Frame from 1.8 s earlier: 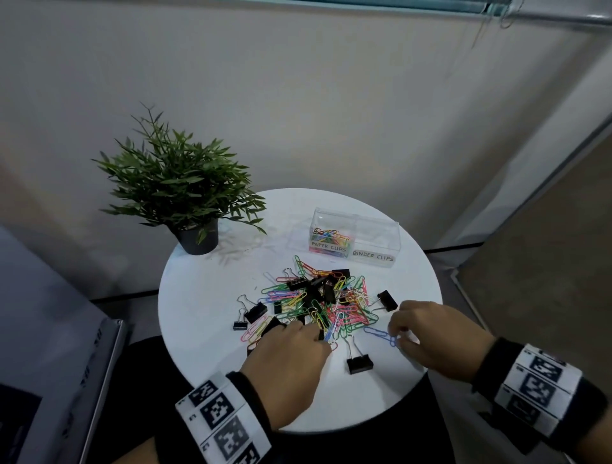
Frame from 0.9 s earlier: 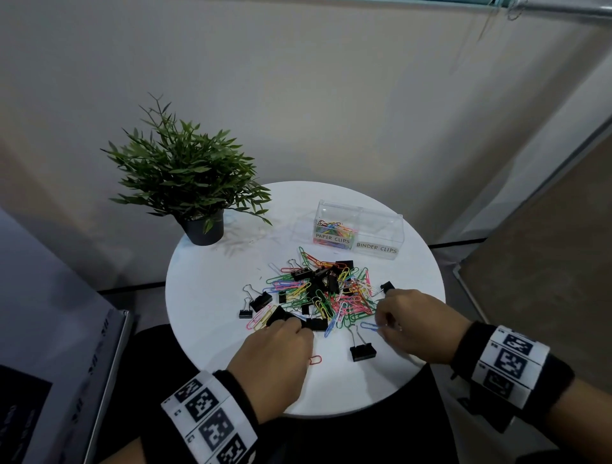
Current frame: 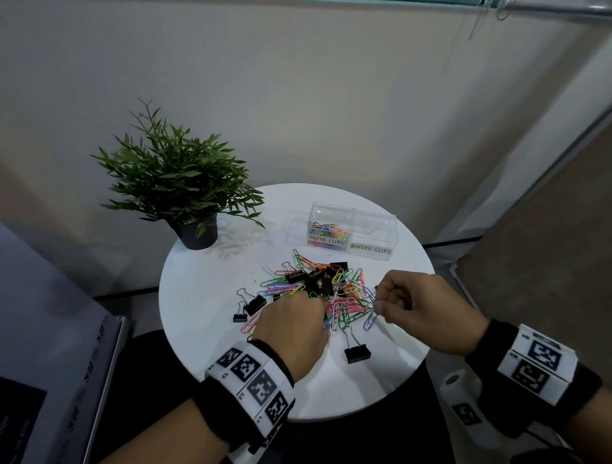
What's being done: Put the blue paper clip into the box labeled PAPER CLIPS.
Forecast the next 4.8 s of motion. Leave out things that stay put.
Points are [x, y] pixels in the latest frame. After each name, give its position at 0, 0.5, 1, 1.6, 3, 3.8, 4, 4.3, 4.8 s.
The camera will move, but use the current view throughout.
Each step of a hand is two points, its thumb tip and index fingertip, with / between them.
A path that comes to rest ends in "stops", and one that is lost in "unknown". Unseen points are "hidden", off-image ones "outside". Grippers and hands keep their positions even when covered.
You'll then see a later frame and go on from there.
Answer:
blue paper clips: [370, 311] [374, 308] [377, 303] [369, 259] [356, 210] [325, 227] stops
left hand: [331, 317]/[316, 320] [321, 316]/[321, 314] [310, 316]/[313, 320] [312, 255]/[312, 261] [333, 224]/[323, 238] [299, 286]/[313, 284] [311, 315]/[327, 317] [292, 360]/[310, 351] [285, 293]/[296, 295]
right hand: [374, 307]/[381, 307] [381, 307]/[388, 304] [383, 301]/[388, 297] [373, 261]/[375, 255] [362, 208]/[366, 201] [345, 225]/[337, 220] [350, 284]/[339, 286] [347, 325]/[335, 324] [346, 304]/[340, 309]

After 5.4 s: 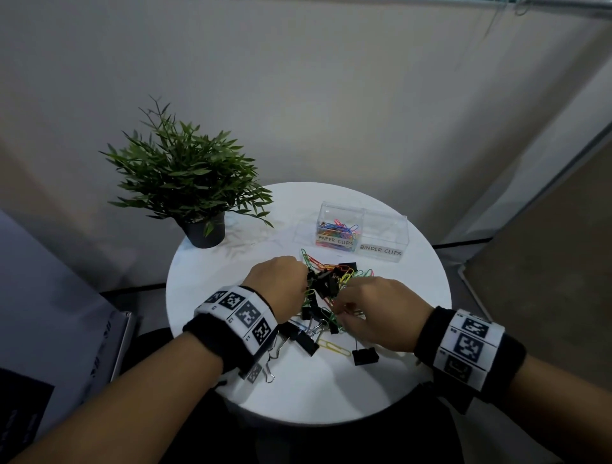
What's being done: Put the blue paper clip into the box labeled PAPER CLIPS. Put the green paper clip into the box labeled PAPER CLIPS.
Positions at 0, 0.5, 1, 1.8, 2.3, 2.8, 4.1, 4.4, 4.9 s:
green paper clip: hidden hidden [343, 280] [348, 218] hidden hidden hidden hidden hidden
green and pink paper clips: hidden hidden hidden hidden hidden hidden [337, 216] [340, 202] hidden
linked green, yellow and pink paper clips: hidden hidden hidden hidden hidden [377, 294] [379, 281] [380, 272] [359, 197]
left hand: [297, 286]/[298, 289] [299, 279]/[307, 275] [295, 278]/[313, 276] [328, 220]/[340, 222] [363, 285]/[376, 285] [360, 278]/[360, 275] [325, 217]/[332, 216] [330, 198]/[337, 202] [322, 208]/[331, 209]
right hand: [340, 313]/[335, 313] [333, 303]/[329, 306] [352, 280]/[351, 281] [359, 210]/[346, 209] [403, 279]/[387, 278] [394, 289]/[382, 283] [394, 269]/[394, 275] [396, 250]/[394, 256] [381, 175]/[379, 180]

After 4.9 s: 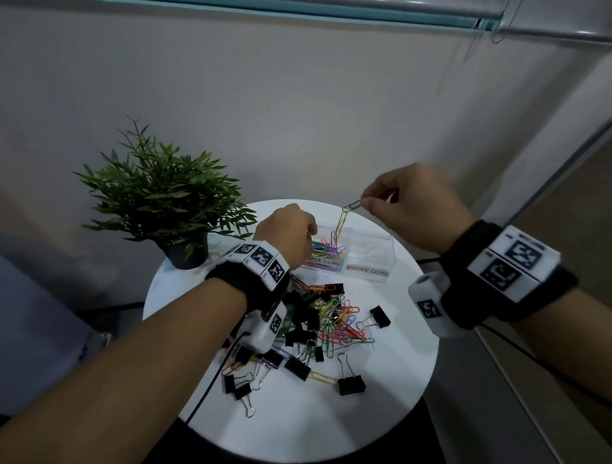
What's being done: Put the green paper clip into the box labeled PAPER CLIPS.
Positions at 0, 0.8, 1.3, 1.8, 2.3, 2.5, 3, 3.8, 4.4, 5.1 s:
linked green, yellow and pink paper clips: [342, 220] [320, 247] hidden hidden hidden hidden hidden hidden hidden hidden
yellow paper clip: [323, 378] [323, 378] [323, 378] [320, 378] [317, 372] [321, 369] [325, 366] hidden hidden [339, 232]
reddish pink paper clip: hidden hidden hidden hidden hidden hidden hidden hidden [234, 341] [322, 241]
left hand: [307, 229]/[317, 230] [275, 278]/[290, 277] [258, 322]/[273, 322] [228, 366]/[227, 368] [219, 350]/[221, 349] [232, 336]/[231, 338] [220, 342]/[220, 345] [225, 354]/[225, 360] [222, 344]/[226, 347] [309, 242]/[310, 241]
right hand: [365, 198]/[362, 202] [332, 240]/[320, 236] [332, 295]/[321, 297] [329, 389]/[338, 391] [351, 384]/[349, 385] [358, 384]/[353, 380] [345, 369]/[352, 372] [346, 359]/[334, 373] [351, 347]/[336, 358] [352, 245]/[338, 240]

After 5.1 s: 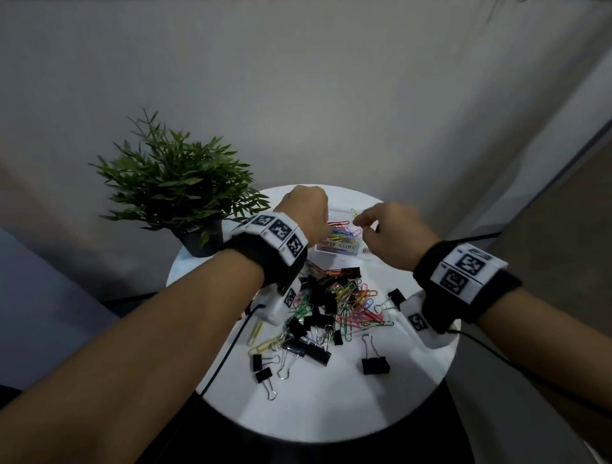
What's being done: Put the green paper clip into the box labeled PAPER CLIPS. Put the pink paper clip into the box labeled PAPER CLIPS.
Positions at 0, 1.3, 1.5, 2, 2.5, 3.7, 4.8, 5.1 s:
pink paper clips: hidden hidden hidden hidden [379, 310] [382, 298] [368, 295] [368, 246]
yellow paper clip: [255, 332] [255, 332] [255, 332] hidden hidden [265, 326] [287, 292] [334, 226]
left hand: [324, 226]/[325, 224] [253, 305]/[254, 309] [255, 334]/[244, 334] [293, 360]/[312, 328] [280, 290]/[284, 298] [260, 308]/[266, 313] [275, 297]/[271, 301] [322, 221]/[328, 223]
right hand: [368, 227]/[353, 223] [347, 282]/[324, 279] [354, 315]/[339, 319] [358, 323]/[339, 303] [385, 302]/[380, 304] [393, 267]/[374, 271] [371, 283]/[371, 287] [374, 238]/[374, 238]

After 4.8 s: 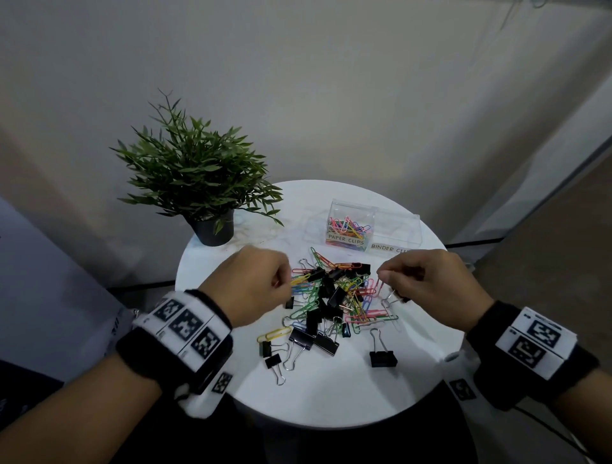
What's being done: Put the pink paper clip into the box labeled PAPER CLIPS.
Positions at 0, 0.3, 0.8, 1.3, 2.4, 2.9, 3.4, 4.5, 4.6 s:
pink paper clips: [379, 287] [379, 240] [360, 222] [354, 225] hidden hidden hidden hidden hidden
yellow paper clip: [299, 280] [346, 219] hidden hidden hidden hidden hidden hidden hidden
orange and green paper clips: hidden hidden hidden hidden [322, 259] [322, 259] [322, 259] [317, 251] [311, 250]
red and white paper clips: hidden hidden hidden hidden [377, 289] [377, 289] [377, 289] [388, 275] [390, 270]
left hand: [286, 286]/[282, 289] [334, 214]/[340, 216] [346, 212]/[352, 201] [279, 308]/[283, 306] [271, 324]/[267, 329] [258, 286]/[273, 288] [276, 264]/[283, 263] [301, 248]/[302, 254] [296, 245]/[298, 251]
right hand: [381, 276]/[381, 279] [385, 233]/[385, 232] [368, 210]/[363, 211] [371, 242]/[370, 245] [410, 299]/[390, 297] [407, 283]/[396, 282] [396, 271]/[379, 273] [406, 274]/[393, 279] [407, 267]/[391, 271]

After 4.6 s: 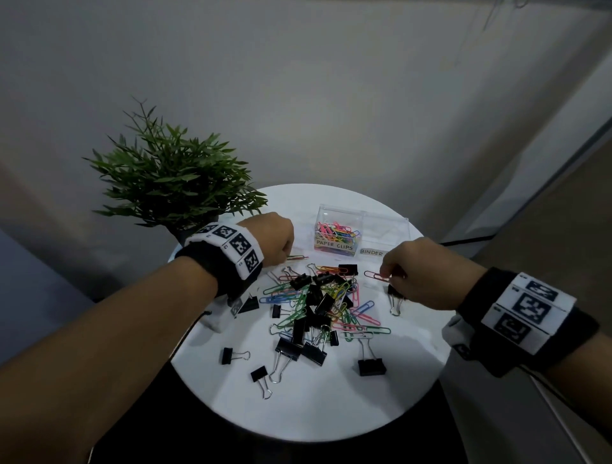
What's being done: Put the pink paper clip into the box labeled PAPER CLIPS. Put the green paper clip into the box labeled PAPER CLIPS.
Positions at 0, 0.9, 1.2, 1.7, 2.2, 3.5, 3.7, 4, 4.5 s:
orange and green paper clips: [296, 257] [341, 218] hidden hidden hidden hidden hidden hidden hidden
red and white paper clips: [376, 276] [366, 217] [341, 216] hidden hidden hidden hidden hidden hidden
green paper clips: [369, 330] [369, 330] [369, 330] [369, 330] [363, 331] [386, 301] [380, 298] [372, 274] [346, 209]
left hand: [282, 252]/[284, 259] [332, 219]/[330, 220] [307, 210]/[321, 211] [257, 296]/[269, 298] [272, 339]/[278, 337] [336, 328]/[323, 321] [317, 314]/[319, 319] [317, 293]/[319, 299] [327, 212]/[328, 221]
right hand: [394, 273]/[379, 276] [369, 225]/[367, 221] [355, 220]/[349, 220] [362, 272]/[358, 276] [374, 331]/[369, 324] [403, 305]/[377, 292] [397, 301]/[388, 306] [381, 281]/[388, 285] [359, 211]/[360, 214]

